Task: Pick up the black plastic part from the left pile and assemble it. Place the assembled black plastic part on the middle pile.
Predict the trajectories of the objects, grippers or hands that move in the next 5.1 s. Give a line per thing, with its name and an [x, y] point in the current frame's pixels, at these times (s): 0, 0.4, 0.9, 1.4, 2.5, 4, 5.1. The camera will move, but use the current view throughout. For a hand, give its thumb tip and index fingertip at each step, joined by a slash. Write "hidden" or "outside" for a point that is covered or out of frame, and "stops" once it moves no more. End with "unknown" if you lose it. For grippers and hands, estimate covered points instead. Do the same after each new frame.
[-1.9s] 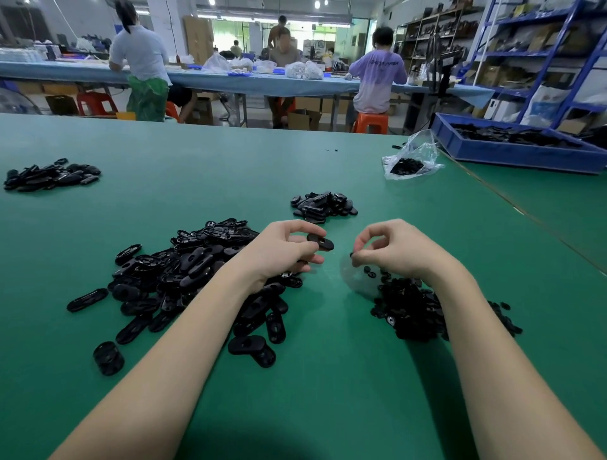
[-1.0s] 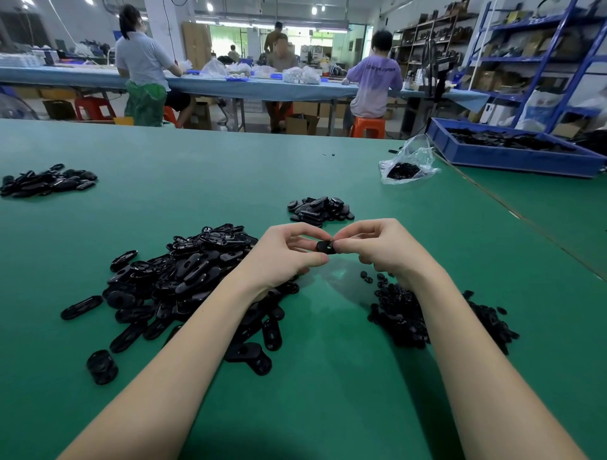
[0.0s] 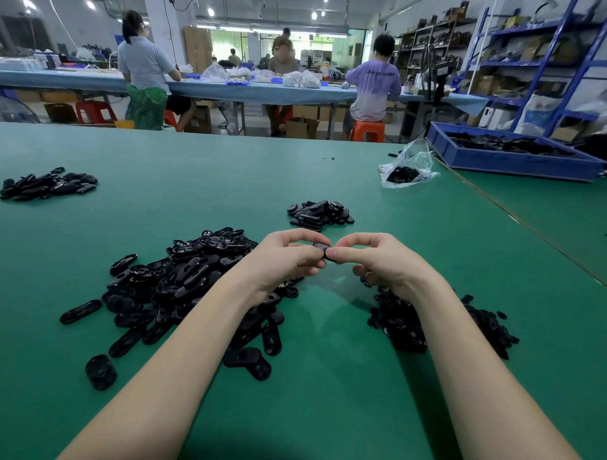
left hand: [321, 256]/[329, 248] [321, 259]/[325, 249] [322, 260]/[324, 249] [325, 261]/[330, 253] [301, 216]/[308, 217] [319, 263]/[323, 240] [331, 251]/[327, 234]
right hand: [321, 250]/[330, 251] [326, 256]/[333, 257] [327, 257]/[335, 260] [333, 247]/[340, 245] [349, 255]/[351, 261] [343, 250]/[347, 248] [339, 251]/[341, 250]

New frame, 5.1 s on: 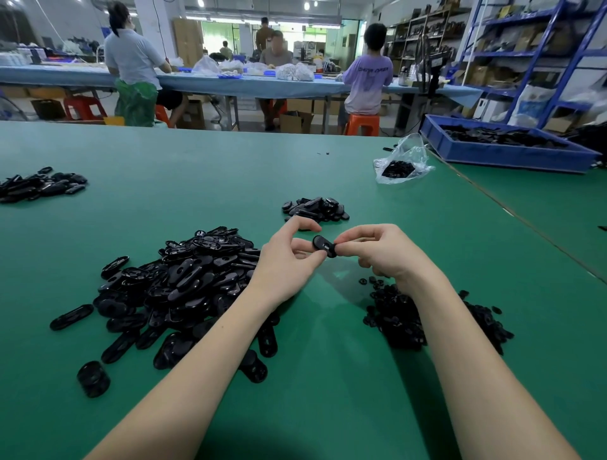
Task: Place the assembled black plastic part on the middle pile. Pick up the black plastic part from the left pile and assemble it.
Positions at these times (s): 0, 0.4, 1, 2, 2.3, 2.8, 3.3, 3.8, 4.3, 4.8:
black oval plastic part: hidden hidden hidden hidden hidden hidden hidden hidden [294, 244] [326, 262]
left hand: [325, 250]/[321, 233] [333, 256]/[326, 242] [327, 249]/[323, 246] [326, 257]/[325, 252] [319, 260]/[322, 247] [313, 206]/[313, 200] [279, 242]/[275, 233] [259, 250]/[260, 245] [292, 249]/[298, 237] [325, 270]/[329, 257]
right hand: [334, 250]/[336, 249] [331, 253]/[333, 249] [328, 253]/[335, 250] [329, 258]/[336, 257] [328, 252]/[331, 250] [315, 252]/[340, 222] [313, 262]/[331, 233] [309, 279]/[323, 239] [337, 271]/[338, 248] [386, 262]/[381, 251]

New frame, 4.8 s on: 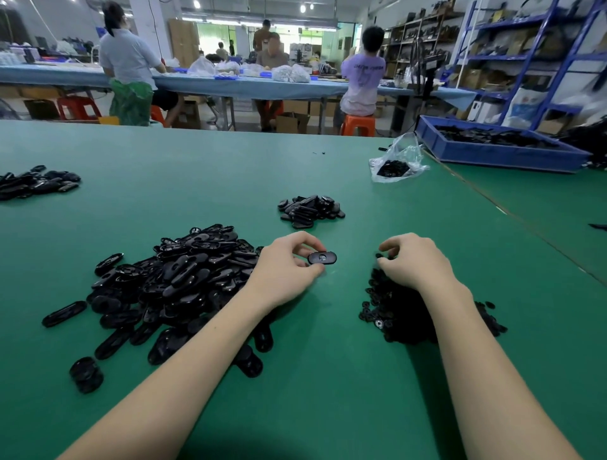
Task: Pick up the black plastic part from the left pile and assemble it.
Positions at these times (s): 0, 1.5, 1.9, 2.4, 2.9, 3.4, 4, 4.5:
black oval plastic part: [322, 258] [316, 254] [316, 254] [318, 256] [319, 254] [313, 251] stops
small black plastic insert: [379, 255] [330, 244] [324, 248] hidden hidden hidden hidden hidden
left hand: [320, 266]/[324, 253] [317, 261]/[319, 249] [316, 261]/[320, 248] [322, 265]/[326, 249] [319, 257]/[321, 250] [314, 261]/[318, 251] [314, 259]/[317, 248] [315, 253]/[321, 245]
right hand: [381, 258]/[376, 248] [331, 247]/[333, 244] [331, 250]/[323, 249] [325, 252]/[334, 238] [319, 251]/[328, 254] [319, 257]/[326, 258] [318, 253]/[327, 255] [322, 251]/[327, 248]

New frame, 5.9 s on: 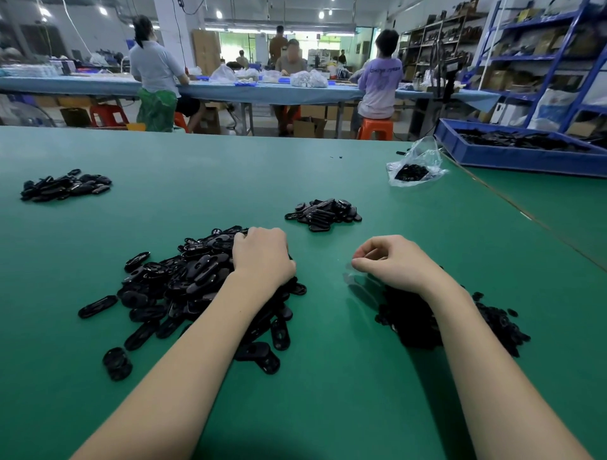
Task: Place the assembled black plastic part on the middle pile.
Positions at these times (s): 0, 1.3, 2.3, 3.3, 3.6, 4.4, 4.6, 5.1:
black oval plastic part: hidden [335, 247] [341, 246] [337, 251] [334, 248] [327, 249] [331, 253] [326, 214]
left hand: [289, 256]/[281, 250] [321, 244]/[326, 243] [334, 244]/[338, 239] [336, 255]/[337, 248] [335, 256]/[336, 248] [329, 256]/[331, 245] [332, 262]/[336, 249] [325, 219]/[323, 212]
right hand: [353, 261]/[354, 262] [358, 252]/[361, 252] [345, 246]/[351, 246] [337, 250]/[343, 251] [339, 251]/[346, 253] [334, 249]/[340, 249] [342, 248]/[344, 245] [347, 261]/[347, 259]

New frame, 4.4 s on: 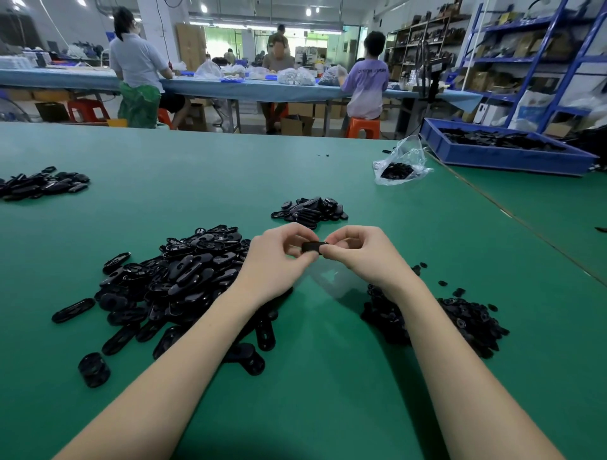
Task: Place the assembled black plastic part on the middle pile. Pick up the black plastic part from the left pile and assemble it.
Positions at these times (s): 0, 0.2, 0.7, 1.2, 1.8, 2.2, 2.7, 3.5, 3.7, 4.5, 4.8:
black oval plastic part: [314, 248] [318, 251] [313, 213] hidden hidden hidden hidden hidden hidden hidden hidden
black oval plastic part: hidden hidden hidden hidden hidden hidden [298, 261] [323, 253] [322, 253] [330, 245] [329, 246]
left hand: [315, 254]/[318, 244] [318, 261]/[322, 248] [312, 218]/[310, 211] [304, 204]/[315, 202] [312, 209]/[312, 214] [300, 213]/[306, 231] [300, 216]/[309, 228] [318, 253]/[325, 245] [312, 258]/[325, 241] [323, 243]/[321, 239] [324, 246]/[321, 240]
right hand: [321, 248]/[326, 247] [329, 247]/[330, 244] [333, 260]/[334, 257] [336, 262]/[335, 264] [332, 269]/[331, 269] [293, 278]/[285, 272] [309, 253]/[305, 254] [364, 284]/[368, 275] [368, 284]/[371, 273] [335, 244]/[336, 246] [333, 244]/[335, 245]

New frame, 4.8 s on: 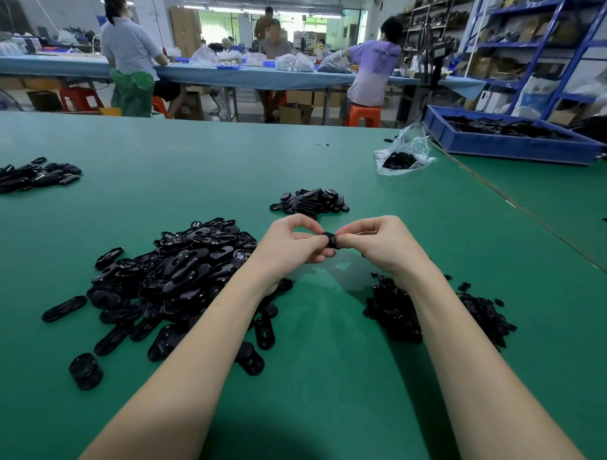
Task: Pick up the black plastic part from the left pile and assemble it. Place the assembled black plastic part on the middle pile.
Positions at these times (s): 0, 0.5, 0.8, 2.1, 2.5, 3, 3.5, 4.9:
left hand: [324, 240]/[321, 234] [328, 242]/[326, 233] [332, 248]/[334, 238] [327, 247]/[334, 234] [325, 248]/[326, 233] [303, 189]/[308, 187] [300, 199]/[302, 203] [324, 249]/[330, 232]
right hand: [334, 238]/[336, 239] [331, 235]/[341, 232] [335, 238]/[345, 241] [340, 237]/[344, 234] [347, 239]/[347, 237] [348, 245]/[346, 246] [341, 252]/[340, 257] [373, 270]/[377, 269]

